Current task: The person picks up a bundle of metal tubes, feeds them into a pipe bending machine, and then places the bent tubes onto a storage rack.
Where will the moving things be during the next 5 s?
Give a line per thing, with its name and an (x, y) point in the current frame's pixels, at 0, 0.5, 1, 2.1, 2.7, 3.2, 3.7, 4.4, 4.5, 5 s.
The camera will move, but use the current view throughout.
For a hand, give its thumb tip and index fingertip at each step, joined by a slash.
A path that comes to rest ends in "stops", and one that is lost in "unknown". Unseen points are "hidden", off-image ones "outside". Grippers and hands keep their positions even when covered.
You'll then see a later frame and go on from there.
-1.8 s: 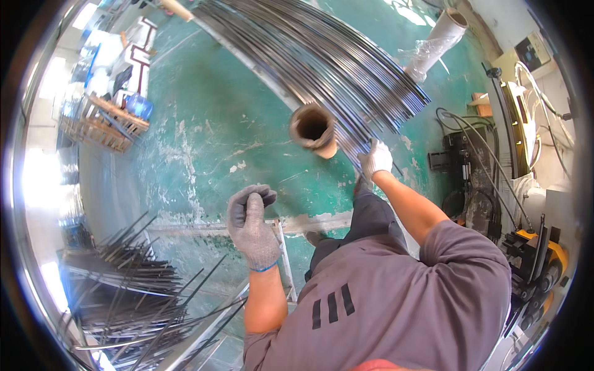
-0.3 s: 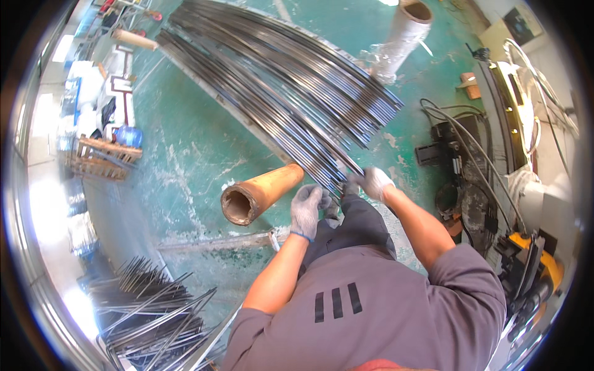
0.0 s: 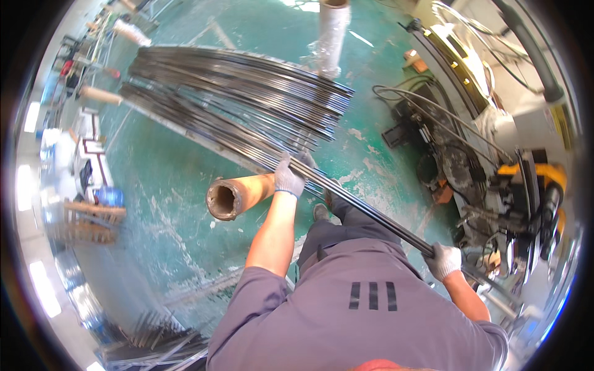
bundle of metal tubes: (320, 179) (387, 200) (505, 211) (523, 186) (516, 182) (521, 182) (520, 184) (513, 174) (508, 172) (518, 163)
left hand: (287, 153)/(299, 153) (349, 153)/(355, 155) (511, 163)/(508, 159) (490, 65)/(492, 72) (498, 86)/(501, 95) (511, 112)/(512, 119) (509, 109)/(509, 116) (505, 104)/(508, 110) (495, 87)/(498, 93) (514, 122)/(512, 126)
right hand: (423, 252)/(433, 251) (470, 276)/(470, 275) (504, 252)/(506, 241) (518, 215)/(518, 214) (514, 211)/(511, 210) (520, 213)/(519, 209) (523, 211)/(525, 206) (520, 231)/(512, 225) (508, 238)/(503, 234) (495, 223)/(490, 221)

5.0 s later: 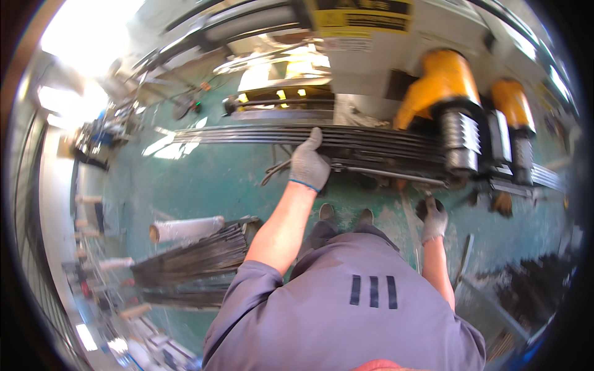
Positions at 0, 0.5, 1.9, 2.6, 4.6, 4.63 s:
bundle of metal tubes: (371, 146) (331, 136) (374, 146) (383, 164) (438, 122) (435, 111)
left hand: (314, 128)/(324, 125) (175, 146)/(186, 139) (171, 147)/(181, 138) (313, 171)/(313, 167) outside outside
right hand: (430, 197)/(426, 198) (416, 252)/(413, 256) (401, 233)/(401, 238) (425, 212)/(427, 209) (492, 148)/(485, 142) (491, 146)/(483, 139)

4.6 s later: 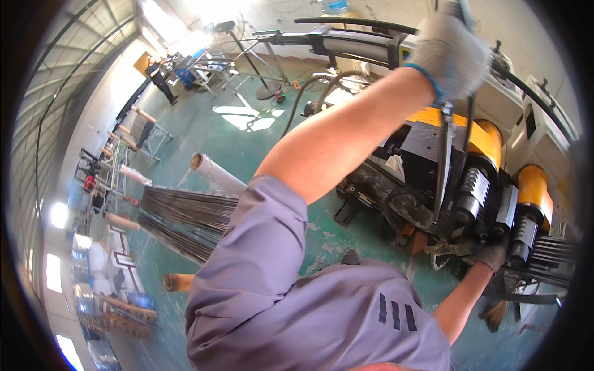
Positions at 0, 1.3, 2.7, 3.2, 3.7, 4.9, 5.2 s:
bundle of metal tubes: (462, 167) (486, 209) (485, 213) (486, 214) (477, 233) outside outside
left hand: (490, 48)/(485, 48) (559, 122)/(557, 109) (535, 81)/(526, 83) (536, 87)/(524, 87) (522, 79)/(521, 86) outside outside
right hand: (505, 232)/(501, 224) (509, 220)/(512, 217) (494, 224)/(497, 218) (492, 227)/(496, 217) (497, 241)/(505, 237) (81, 309)/(74, 294) unknown

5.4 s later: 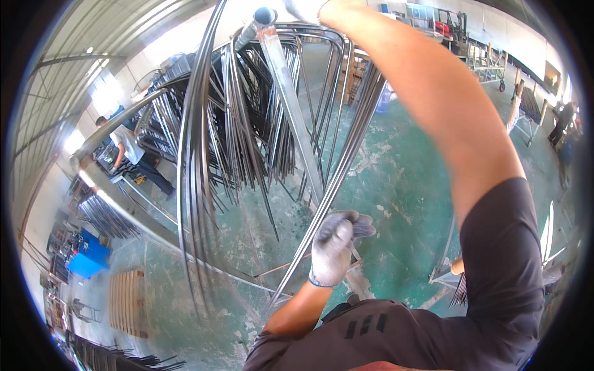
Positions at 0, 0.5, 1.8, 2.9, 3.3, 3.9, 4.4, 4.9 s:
bundle of metal tubes: (357, 121) (282, 77) hidden hidden hidden hidden hidden hidden
bundle of metal tubes: hidden hidden (488, 232) (509, 244) (490, 300) (487, 363) hidden hidden
left hand: (345, 223)/(358, 214) (362, 229)/(363, 224) (496, 284)/(496, 283) (497, 293)/(494, 293) (497, 274)/(494, 284) (540, 290)/(538, 294) unknown
right hand: outside (294, 97)/(292, 86) (468, 286)/(467, 286) (495, 289)/(489, 298) outside outside unknown

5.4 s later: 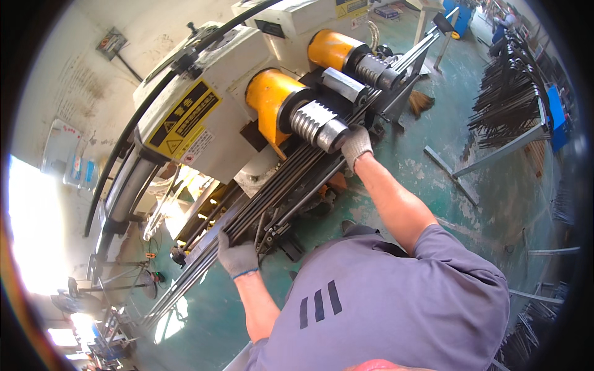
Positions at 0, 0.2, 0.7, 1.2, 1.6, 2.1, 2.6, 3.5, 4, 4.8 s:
bundle of metal tubes: (297, 167) (293, 173) (299, 168) (292, 177) (290, 181) (251, 217) (235, 234) (277, 197) (316, 194) (292, 163)
left hand: (218, 231)/(224, 220) (200, 251)/(205, 241) (210, 245)/(214, 231) (223, 231)/(229, 220) (224, 229)/(230, 217) (182, 287)/(183, 274) (164, 306)/(163, 301) (162, 319)/(166, 307) (273, 257)/(275, 250) (225, 252)/(237, 240)
right hand: (342, 127)/(337, 128) (342, 134)/(337, 133) (362, 136)/(356, 147) (367, 150)/(362, 159) (371, 156)/(369, 163) (383, 178)/(385, 183) (403, 218)/(404, 225) (372, 212)/(376, 214) (380, 186)/(380, 180) (382, 188)/(383, 187)

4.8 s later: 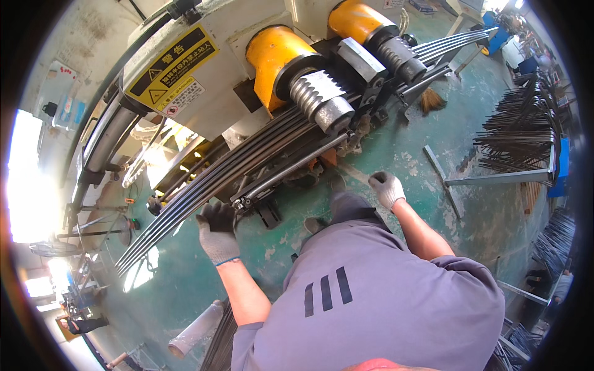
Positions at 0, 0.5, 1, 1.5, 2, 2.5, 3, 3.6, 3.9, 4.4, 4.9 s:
bundle of metal tubes: (283, 133) (283, 133) (291, 129) (288, 130) (288, 130) (288, 130) (288, 130) (288, 130) (288, 130) (356, 91) (375, 89)
left hand: (196, 216)/(210, 205) (172, 218)/(178, 199) (172, 215)/(177, 199) (193, 245)/(204, 238) (230, 239)/(235, 235) (241, 236)/(245, 230) (251, 228)/(254, 224) (212, 242)/(214, 237) (122, 229)/(127, 206) unknown
right hand: (372, 180)/(374, 178) (380, 98)/(373, 94) (383, 82)/(370, 83) (378, 158)/(376, 161) (390, 208)/(391, 212) (386, 199)/(388, 200) (390, 196)/(392, 198) (386, 194)/(387, 198) (384, 121)/(380, 117) (379, 78)/(370, 75) (368, 65)/(365, 61)

